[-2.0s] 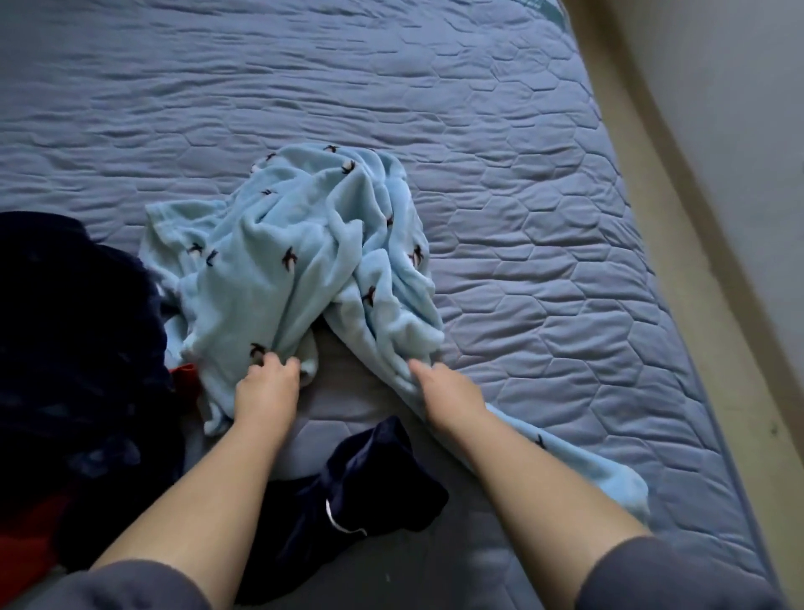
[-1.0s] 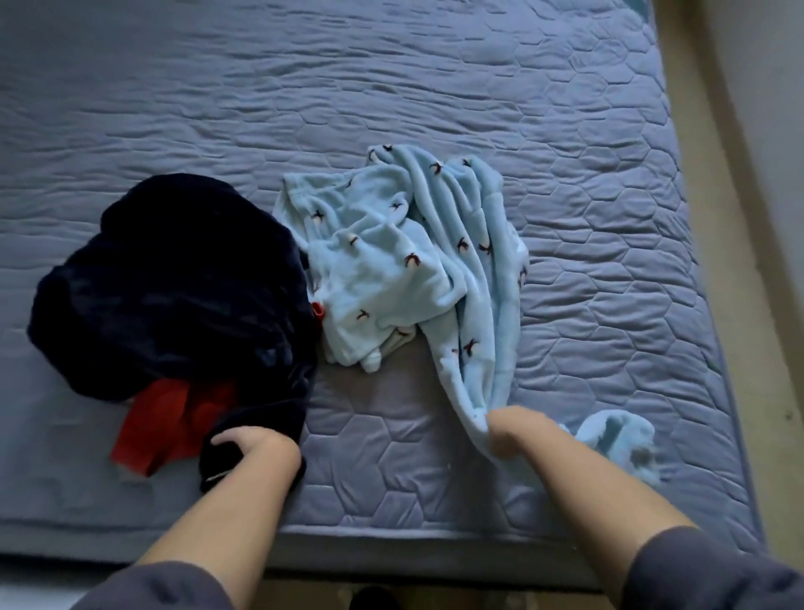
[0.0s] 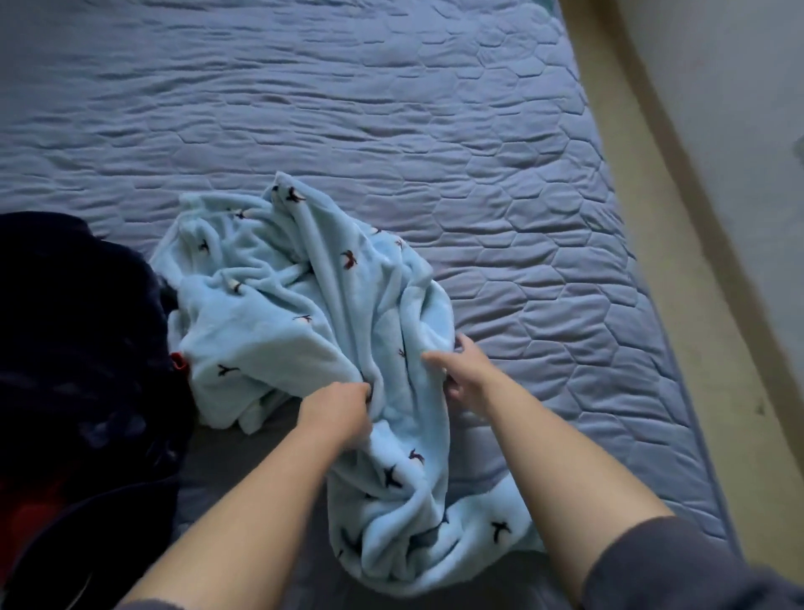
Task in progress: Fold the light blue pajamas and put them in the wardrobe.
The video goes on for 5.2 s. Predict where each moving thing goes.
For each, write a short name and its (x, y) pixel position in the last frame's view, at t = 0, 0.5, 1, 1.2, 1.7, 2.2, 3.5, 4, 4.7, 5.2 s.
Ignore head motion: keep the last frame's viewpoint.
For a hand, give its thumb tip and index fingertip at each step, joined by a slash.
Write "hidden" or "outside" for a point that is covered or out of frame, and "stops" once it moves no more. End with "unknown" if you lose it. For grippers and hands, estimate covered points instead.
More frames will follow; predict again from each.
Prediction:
light blue pajama top: (339, 340) (376, 272) hidden hidden hidden hidden hidden hidden hidden hidden
left hand: (366, 410)/(366, 401) (404, 230)/(395, 221) unknown
right hand: (421, 357)/(434, 343) (441, 97)/(430, 91) unknown

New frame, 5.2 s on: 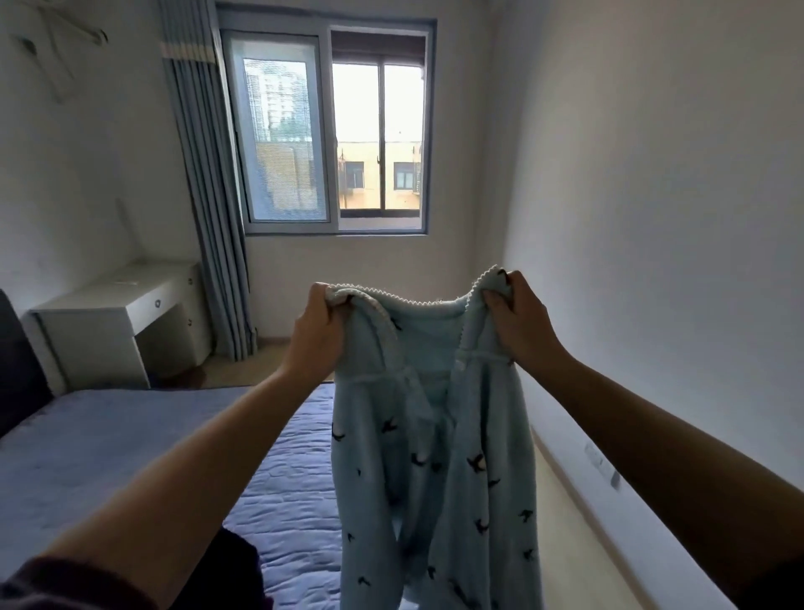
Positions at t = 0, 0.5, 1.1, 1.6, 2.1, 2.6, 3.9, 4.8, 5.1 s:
light blue pajama top: (433, 465) outside (449, 539) (387, 588) (391, 579) (391, 579) (396, 534) (393, 544) (391, 547)
left hand: (342, 299)/(339, 301) (356, 332)/(354, 313) (361, 312)/(357, 306) (369, 496)/(360, 496) (394, 554)/(400, 552) (401, 558)/(406, 554) (408, 508)/(407, 509) (407, 519)/(411, 510) (410, 521)/(412, 515)
right hand: (489, 289)/(490, 292) (578, 350)/(571, 348) (479, 320)/(484, 330) (436, 506)/(445, 502) (444, 539)/(443, 538) (429, 529)/(422, 526) (419, 504)/(421, 504) (412, 514)/(416, 517) (413, 518)/(417, 517)

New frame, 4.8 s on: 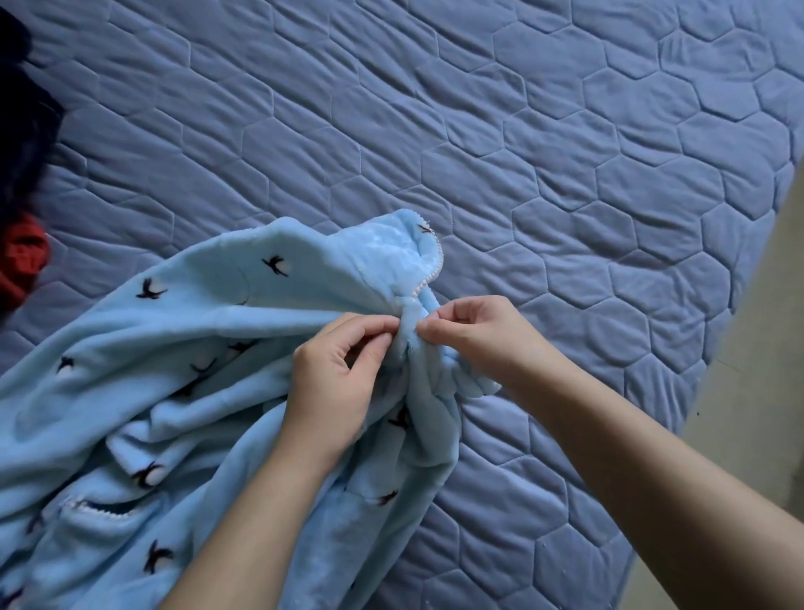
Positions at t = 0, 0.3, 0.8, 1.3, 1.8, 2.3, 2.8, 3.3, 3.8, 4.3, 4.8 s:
light blue pajama top: (226, 421) (222, 419) (218, 416) (207, 413) (204, 420) (202, 425) (196, 446) (230, 429) (195, 469) (181, 503) (208, 508)
left hand: (383, 333)/(405, 324) (394, 338)/(403, 335) (402, 338)/(404, 342) (395, 341)/(396, 347) (391, 346)/(395, 353) (393, 361)/(395, 363) (409, 361)/(390, 372) (314, 307)/(300, 224) (305, 416)/(305, 351) (191, 432)/(175, 380) (228, 451)/(203, 382)
right hand: (414, 326)/(421, 340) (411, 332)/(421, 343) (407, 309)/(429, 348) (419, 321)/(422, 345) (406, 331)/(418, 356) (413, 335)/(404, 361) (416, 327)/(407, 365) (485, 347)/(489, 334) (437, 400)/(468, 373) (482, 365)/(478, 348) (472, 407)/(466, 413)

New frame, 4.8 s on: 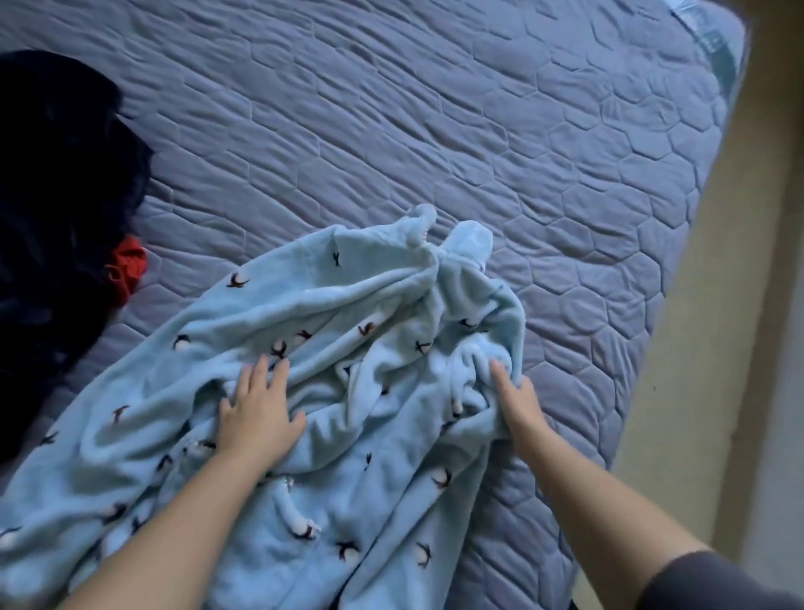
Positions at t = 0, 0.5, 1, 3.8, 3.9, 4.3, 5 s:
light blue pajama top: (308, 434) (305, 436) hidden hidden hidden hidden outside
bundle of navy and red clothes: (60, 220) (60, 220) (60, 220) outside outside (229, 61) (229, 61)
left hand: (305, 404)/(282, 355) (357, 512)/(353, 461) (246, 555)/(252, 496) unknown
right hand: (484, 363)/(479, 371) (540, 447)/(569, 429) (387, 609)/(392, 585) outside outside (103, 179)/(162, 186) (103, 273)/(111, 254)

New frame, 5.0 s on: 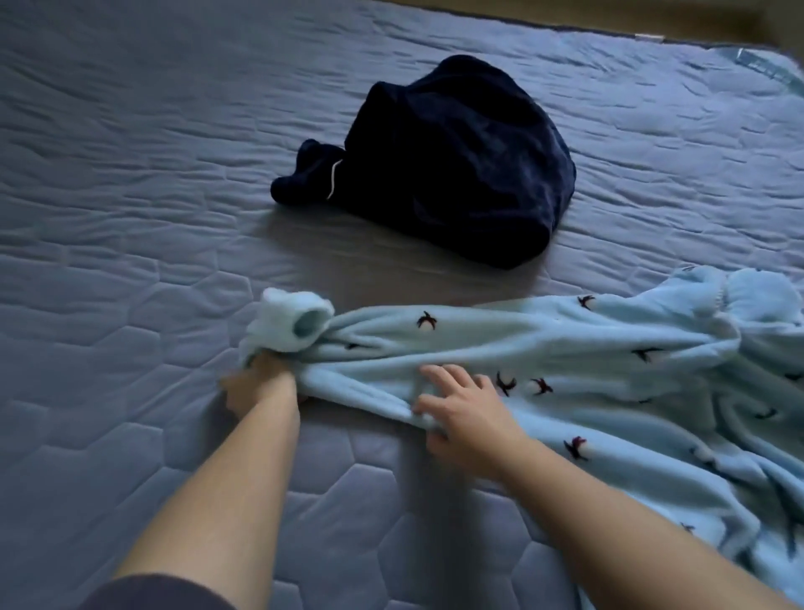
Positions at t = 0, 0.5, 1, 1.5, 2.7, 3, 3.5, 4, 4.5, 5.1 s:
light blue pajama top: (653, 415) (484, 396) (513, 389) (624, 388) outside outside outside outside outside outside
left hand: (245, 362)/(241, 374) (204, 359)/(204, 355) (167, 380)/(159, 384) (288, 391)/(260, 350) outside outside outside outside outside outside
right hand: (429, 434)/(412, 408) (359, 402)/(336, 370) (344, 414)/(343, 376) (377, 399)/(389, 355) outside outside outside outside outside outside

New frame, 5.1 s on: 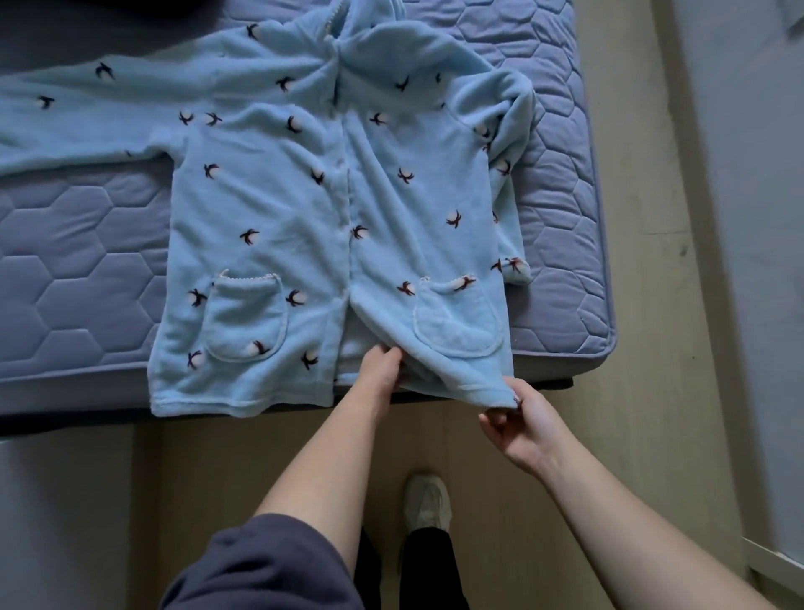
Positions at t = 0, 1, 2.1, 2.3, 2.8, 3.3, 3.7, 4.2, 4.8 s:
light blue pajama top: (333, 208) (353, 186) (431, 39) (437, 79) (407, 64) (361, 123) (375, 139) (407, 103) (410, 112)
left hand: (405, 344)/(409, 343) (476, 267)/(474, 267) (447, 34)/(428, 38) (402, 12)/outside outside (443, 54)/(412, 17) (494, 80)/(453, 68) (535, 94)/(535, 82) (535, 95)/(492, 85)
right hand: (493, 382)/(496, 388) (506, 264)/(507, 268) (657, 77)/(648, 83) (602, 86)/(599, 86) (560, 88)/(559, 80) (549, 91)/(551, 84) (613, 96)/(612, 98) (734, 81)/(734, 90) (707, 115)/(698, 132)

